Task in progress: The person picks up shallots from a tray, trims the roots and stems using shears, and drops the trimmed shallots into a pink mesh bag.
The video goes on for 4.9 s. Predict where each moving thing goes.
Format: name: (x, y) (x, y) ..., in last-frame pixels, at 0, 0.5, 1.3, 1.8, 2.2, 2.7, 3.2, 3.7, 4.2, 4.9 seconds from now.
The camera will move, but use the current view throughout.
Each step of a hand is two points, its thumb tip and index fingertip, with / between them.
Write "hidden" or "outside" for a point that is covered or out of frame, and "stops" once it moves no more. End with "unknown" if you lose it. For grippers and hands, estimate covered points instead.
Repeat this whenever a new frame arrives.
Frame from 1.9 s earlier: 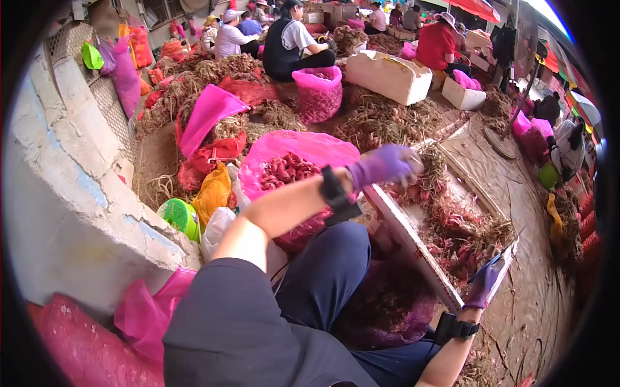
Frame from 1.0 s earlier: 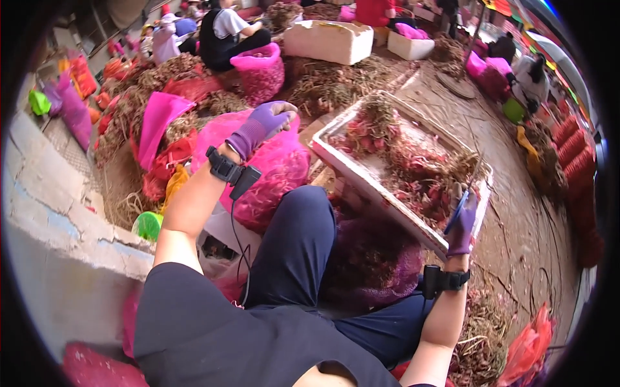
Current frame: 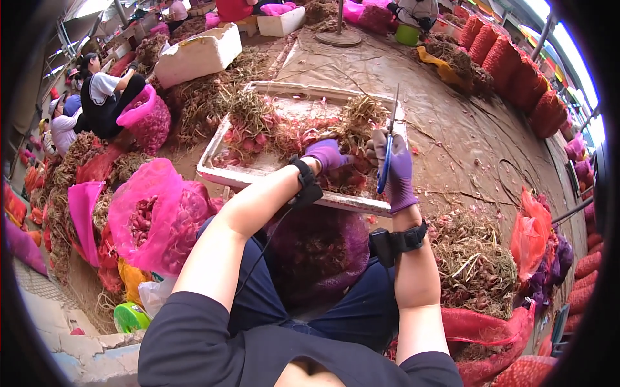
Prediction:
blue-handled shears: (390, 138) (352, 158) (349, 137) (327, 181) (334, 167) (348, 144) (345, 150) (367, 154) (343, 143) (340, 146)
cluster of red shallots: hidden (326, 149) (313, 158) (291, 145) (294, 151) (314, 152) (324, 162) (306, 143) (314, 150) (314, 157)
left hand: (348, 158)/(331, 147) (332, 138)/(329, 143) (314, 155)/(318, 154) (285, 132)/(288, 135) (288, 141)/(293, 140) (313, 159)/(318, 139) (328, 176)/(330, 153) (306, 133)/(317, 125) (309, 156)/(314, 146) (305, 150)/(311, 155)
right hand: (379, 131)/(378, 132) (343, 147)/(337, 156) (337, 131)/(342, 142) (327, 166)/(318, 190) (324, 149)/(319, 170) (325, 156)/(340, 137) (337, 154)/(339, 137) (350, 151)/(359, 138) (326, 158)/(338, 138) (325, 157)/(333, 139)

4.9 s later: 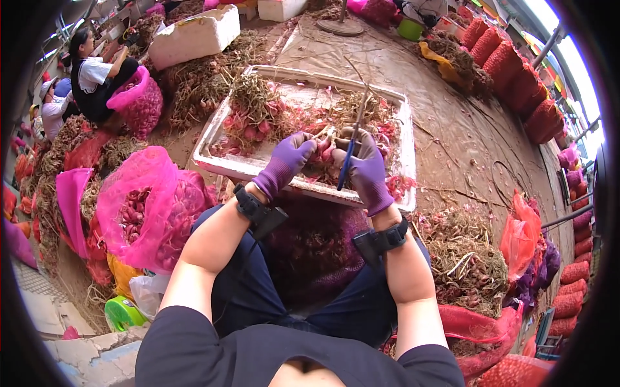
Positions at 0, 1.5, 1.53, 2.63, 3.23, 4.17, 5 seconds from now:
blue-handled shears: (354, 138) (348, 140) (347, 139) (356, 132) (355, 131) (346, 139) (327, 152)
cluster of red shallots: (325, 148) (325, 153) (325, 153) (312, 127) (312, 136) (298, 129) (308, 127)
left hand: (315, 139)/(320, 145) (329, 158)/(328, 150) (328, 157)/(328, 150) (300, 126)/(311, 130) (306, 136)/(315, 131) (278, 107)/(304, 127) (303, 112)/(310, 124)
right hand: (337, 149)/(346, 131) (337, 156)/(342, 138) (338, 155)/(342, 138) (338, 135)/(349, 121) (333, 137)/(346, 121) (327, 154)/(348, 132) (311, 159)/(328, 154)

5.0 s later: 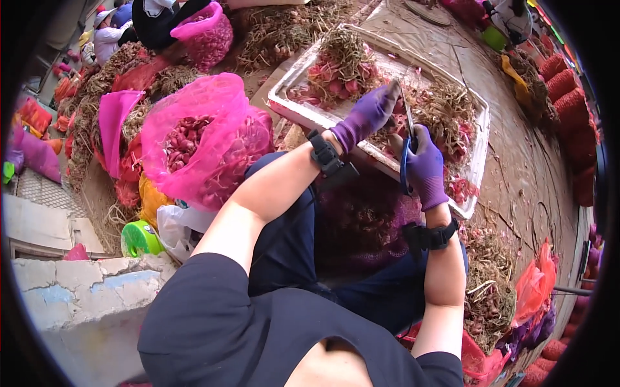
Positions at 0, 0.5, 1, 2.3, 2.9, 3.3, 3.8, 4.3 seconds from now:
blue-handled shears: (409, 135) (424, 139) (406, 113) (396, 137) (418, 126) (419, 128) (413, 130) (425, 128)
cluster of red shallots: (395, 104) (378, 104) (362, 100) (370, 98) (395, 116) (404, 128) (399, 133) (393, 130)
left hand: (396, 88)/(396, 101) (382, 97)/(382, 88) (361, 83)/(362, 80) (366, 77)/(377, 82) (399, 113)/(395, 97) (407, 130)/(414, 123) (400, 128)/(398, 131) (390, 112)/(393, 119)
right hand: (393, 137)/(409, 137) (404, 133)/(417, 129) (390, 115)/(401, 116) (381, 146)/(401, 140) (396, 134)/(411, 124) (406, 139)/(418, 123) (402, 138)/(413, 127) (406, 127)/(417, 116)

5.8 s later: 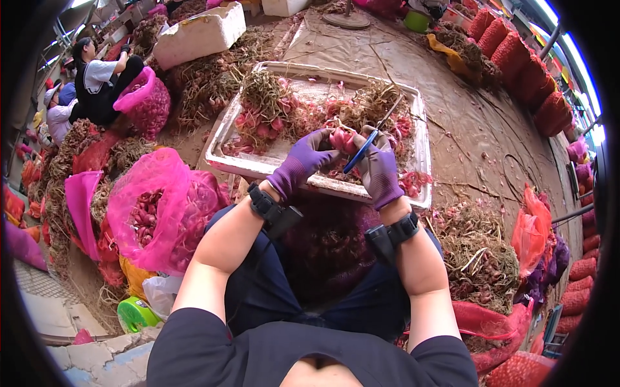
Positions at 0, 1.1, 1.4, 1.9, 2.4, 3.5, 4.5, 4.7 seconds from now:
blue-handled shears: (374, 134) (363, 135) (348, 135) (361, 134) (377, 131) (357, 148) (369, 130) (357, 135)
cluster of red shallots: (342, 139) (335, 145) (333, 142) (340, 147) (346, 138) (309, 120) (333, 136) (336, 138)
left hand: (340, 152)/(342, 141) (330, 154)/(333, 145) (330, 148)/(332, 144) (336, 153)/(342, 141) (317, 131)/(321, 127) (303, 115)/(312, 110) (340, 144)/(345, 139) (329, 134)/(336, 135)
right hand: (357, 135)/(365, 127) (343, 148)/(353, 128) (337, 152)/(348, 130) (346, 148)/(354, 129) (360, 142)/(369, 124) (342, 145)/(350, 149) (346, 139)/(358, 125) (338, 146)/(352, 129)

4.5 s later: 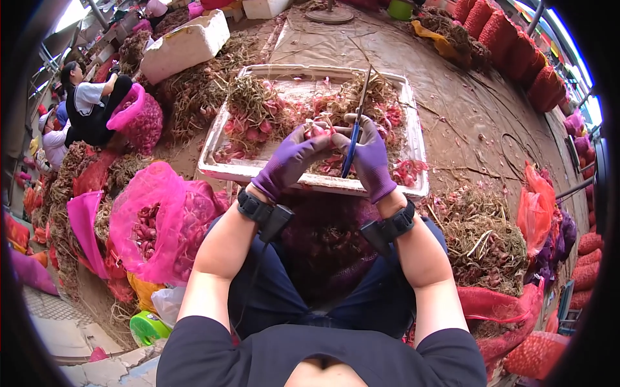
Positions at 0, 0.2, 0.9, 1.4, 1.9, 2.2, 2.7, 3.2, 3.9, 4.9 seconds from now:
blue-handled shears: (356, 123) (345, 129) (348, 130) (345, 131) (351, 129) (343, 129) (346, 132) (335, 135) (338, 134) (352, 126)
cluster of red shallots: (321, 133) (324, 134) (326, 133) (324, 136) (318, 137) (318, 138) (324, 136) (317, 141) (312, 144) (324, 137)
left hand: (328, 140)/(333, 134) (315, 131)/(324, 131) (320, 135)/(321, 128) (316, 138)/(320, 134) (309, 135)/(312, 129) (311, 131)/(323, 127) (327, 142)/(326, 128) (323, 145)/(320, 134) (298, 123)/(299, 120) (309, 127)/(318, 129)
right hand: (334, 134)/(345, 119) (327, 142)/(340, 124) (333, 141)/(344, 124) (335, 138)/(344, 121) (329, 141)/(337, 122) (327, 142)/(335, 122) (329, 144)/(340, 127) (326, 150)/(331, 129) (323, 142)/(331, 127) (335, 133)/(344, 123)

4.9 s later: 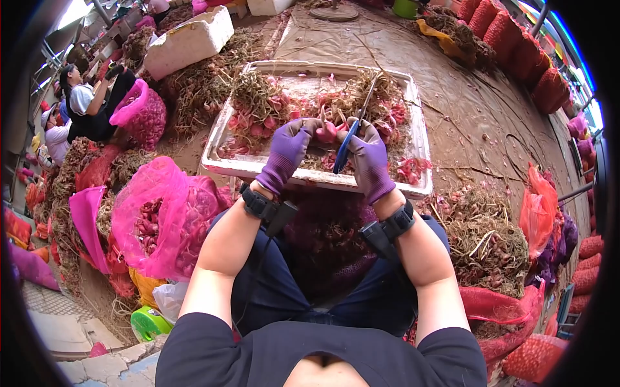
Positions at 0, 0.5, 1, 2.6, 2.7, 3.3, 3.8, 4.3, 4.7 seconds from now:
blue-handled shears: (357, 123) (352, 133) (358, 130) (324, 148) (326, 150) (343, 133) (360, 127) (347, 130) (371, 119)
cluster of red shallots: (328, 134) (328, 129) (332, 127) (282, 121) (283, 122) (317, 131) (334, 135) (328, 135) (310, 126)
left hand: (314, 124)/(323, 126) (329, 134)/(333, 126) (330, 137)/(333, 123) (272, 111)/(282, 112) (273, 111)/(283, 113) (305, 121)/(314, 116) (335, 147)/(334, 115) (326, 130)/(331, 124) (297, 112)/(314, 113)
right hand: (340, 130)/(349, 120) (343, 135)/(341, 132) (341, 140)/(344, 125) (315, 162)/(330, 149) (319, 162)/(331, 151) (323, 144)/(338, 135) (346, 136)/(353, 122) (336, 136)/(347, 123) (346, 124)/(356, 114)

